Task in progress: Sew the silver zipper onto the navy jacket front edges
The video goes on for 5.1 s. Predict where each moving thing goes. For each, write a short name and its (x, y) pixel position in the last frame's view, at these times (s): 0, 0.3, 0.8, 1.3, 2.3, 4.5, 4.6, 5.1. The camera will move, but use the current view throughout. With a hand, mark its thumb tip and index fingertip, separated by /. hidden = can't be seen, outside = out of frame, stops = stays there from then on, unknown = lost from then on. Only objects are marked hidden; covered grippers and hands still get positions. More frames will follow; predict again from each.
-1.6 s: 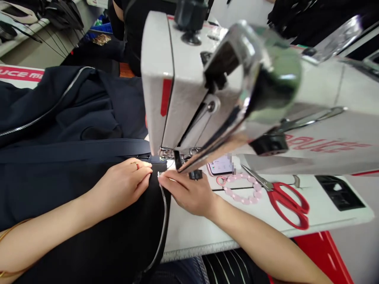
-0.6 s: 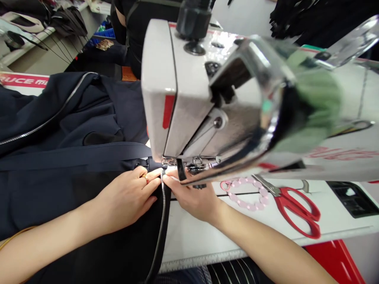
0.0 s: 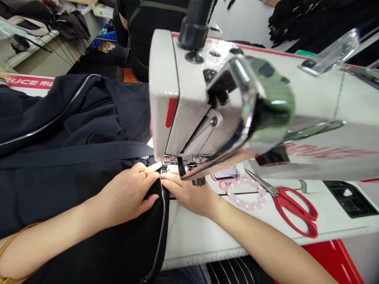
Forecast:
navy jacket with silver zipper: (86, 167) (89, 165) (90, 163) (91, 162) (89, 161) (29, 219) (10, 233) (22, 236)
left hand: (154, 192)/(157, 179) (157, 186)/(162, 171) (158, 183)/(161, 171) (158, 181)/(158, 173) (159, 177)/(161, 167) (132, 240)/(144, 215) (140, 243)/(146, 208) outside

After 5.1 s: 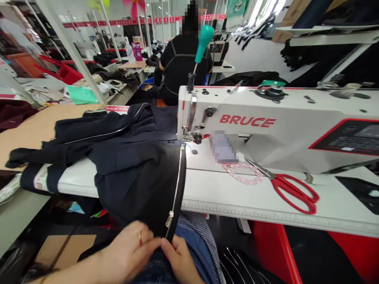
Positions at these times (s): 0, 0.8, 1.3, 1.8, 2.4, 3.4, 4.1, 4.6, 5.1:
navy jacket with silver zipper: (127, 158) (121, 167) (124, 164) (122, 166) (124, 166) (122, 168) (116, 172) (123, 165) (129, 157)
left hand: (149, 248)/(164, 241) (120, 252)/(135, 244) (149, 268)/(148, 249) (165, 206)/(165, 204) (136, 258)/(140, 265) (138, 246)/(139, 242) (98, 248)/(108, 250) (143, 260)/(140, 255) (175, 169)/(175, 150)
right hand: (161, 239)/(154, 250) (144, 238)/(143, 253) (150, 244)/(151, 231) (155, 248)/(153, 242) (149, 265)/(152, 259) (161, 237)/(156, 240) (156, 240)/(143, 241) (161, 255)/(156, 251) (169, 244)/(163, 245)

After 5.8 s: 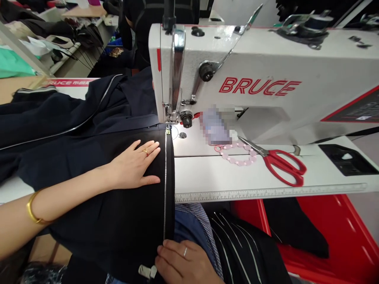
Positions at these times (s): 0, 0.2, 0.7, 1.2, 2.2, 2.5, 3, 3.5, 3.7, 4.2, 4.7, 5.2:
navy jacket with silver zipper: (95, 156) (94, 156) (94, 157) (99, 155) (108, 146) (104, 148) (106, 145) (110, 140) (107, 132) (72, 144) (85, 139) (99, 146)
left hand: (159, 177)/(160, 149) (158, 180)/(157, 147) (158, 178)/(158, 148) (163, 169)/(167, 153) (164, 185)/(164, 155) (163, 191)/(163, 162) (163, 176)/(168, 161) (162, 161)/(168, 152) (164, 151)/(169, 142) (149, 219)/(154, 208) (118, 203)/(128, 208) (164, 183)/(166, 157)
right hand: (163, 257)/(159, 260) (161, 261)/(158, 264) (163, 262)/(159, 262) (163, 252)/(159, 256) (173, 233)/(163, 227) (174, 240)/(161, 230) (169, 232)/(160, 228) (169, 217)/(162, 211) (173, 202)/(163, 197) (163, 192)/(159, 195) (166, 199)/(163, 199) (165, 216)/(155, 209)

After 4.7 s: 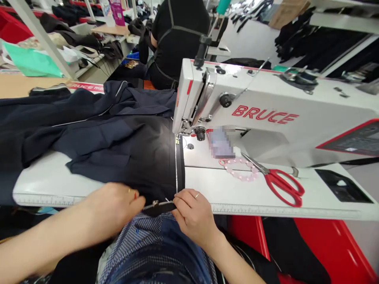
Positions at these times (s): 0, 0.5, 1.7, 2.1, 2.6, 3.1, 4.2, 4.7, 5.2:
navy jacket with silver zipper: (110, 140) (120, 148) (128, 137) (126, 142) (127, 140) (129, 137) (131, 134) (134, 130) (133, 125)
left hand: (129, 204)/(138, 210) (173, 190)/(176, 165) (165, 147)/(171, 136) (171, 170)/(176, 150) (169, 171)/(175, 160) (169, 165)/(177, 157) (171, 181)/(177, 173) (171, 166)/(178, 162) (180, 165)/(179, 166)
right hand: (175, 205)/(171, 205) (174, 222)/(164, 214) (179, 222)/(167, 212) (180, 222)/(167, 213) (179, 221)/(167, 212) (181, 212)/(169, 205) (179, 198)/(172, 192) (180, 180)/(174, 179) (181, 172)/(179, 176)

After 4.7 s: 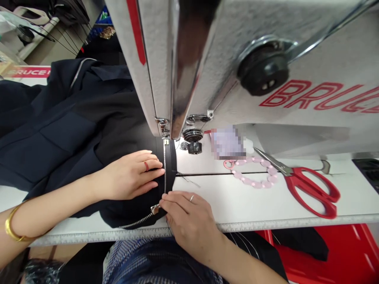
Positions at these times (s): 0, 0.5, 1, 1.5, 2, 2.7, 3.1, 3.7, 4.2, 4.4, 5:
navy jacket with silver zipper: (86, 140) (82, 134) (68, 168) (61, 138) (84, 146) (76, 133) (80, 132) (76, 124) (78, 125) (78, 126) (75, 121)
left hand: (155, 182)/(165, 174) (167, 183)/(167, 180) (161, 175)/(173, 168) (165, 173)/(166, 170) (162, 171)/(170, 166) (165, 174)/(165, 167) (163, 175)/(166, 169) (161, 193)/(160, 172) (165, 188)/(159, 183) (166, 184)/(161, 174) (159, 160)/(163, 161)
right hand: (167, 207)/(159, 204) (168, 196)/(167, 196) (163, 203)/(160, 199) (183, 158)/(173, 158) (180, 168)/(177, 169) (174, 172)/(173, 174) (173, 173)/(170, 175) (168, 161)/(171, 162) (173, 174)/(168, 177) (174, 173)/(171, 178) (174, 169)/(170, 174)

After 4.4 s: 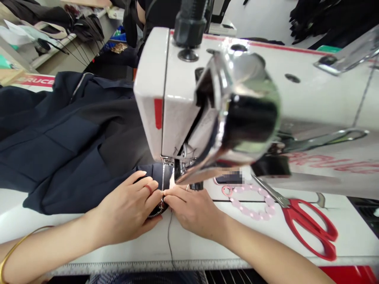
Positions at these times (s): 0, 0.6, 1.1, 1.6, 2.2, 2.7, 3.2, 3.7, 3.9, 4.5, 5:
navy jacket with silver zipper: (80, 146) (79, 143) (83, 141) (73, 150) (67, 151) (54, 148) stops
left hand: (162, 211)/(158, 197) (158, 185)/(161, 184) (158, 196)/(166, 190) (149, 167)/(146, 160) (150, 170)/(155, 167) (152, 174)/(146, 184) (151, 176)/(146, 186) (153, 178)/(142, 190) (152, 178)/(138, 191) (153, 177)/(137, 190) (151, 179)/(142, 191)
right hand: (172, 199)/(168, 203) (172, 197)/(167, 200) (173, 199)/(169, 203) (186, 175)/(177, 171) (173, 173)/(174, 171) (165, 180)/(164, 181) (165, 177)/(163, 176) (168, 174)/(166, 174) (173, 181)/(169, 186) (170, 208)/(170, 215) (168, 177)/(165, 180)

